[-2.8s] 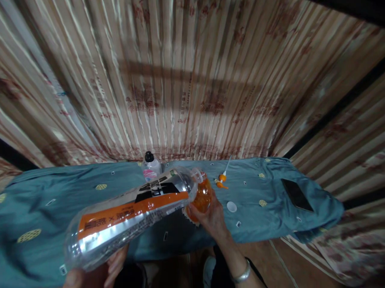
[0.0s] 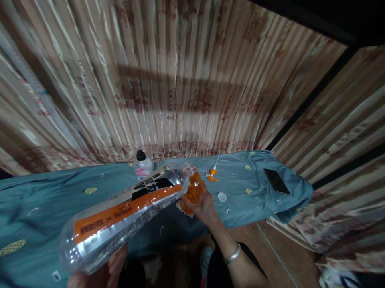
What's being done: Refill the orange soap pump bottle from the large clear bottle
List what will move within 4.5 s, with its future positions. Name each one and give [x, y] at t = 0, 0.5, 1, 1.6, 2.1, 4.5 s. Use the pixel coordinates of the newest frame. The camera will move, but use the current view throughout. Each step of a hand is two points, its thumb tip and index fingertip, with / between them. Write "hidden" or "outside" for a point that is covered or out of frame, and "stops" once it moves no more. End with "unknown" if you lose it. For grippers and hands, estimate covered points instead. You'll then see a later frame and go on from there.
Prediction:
left hand: [86, 256]/[103, 228] [86, 269]/[100, 242] [82, 279]/[99, 234] [74, 275]/[95, 231] [77, 271]/[98, 235] unknown

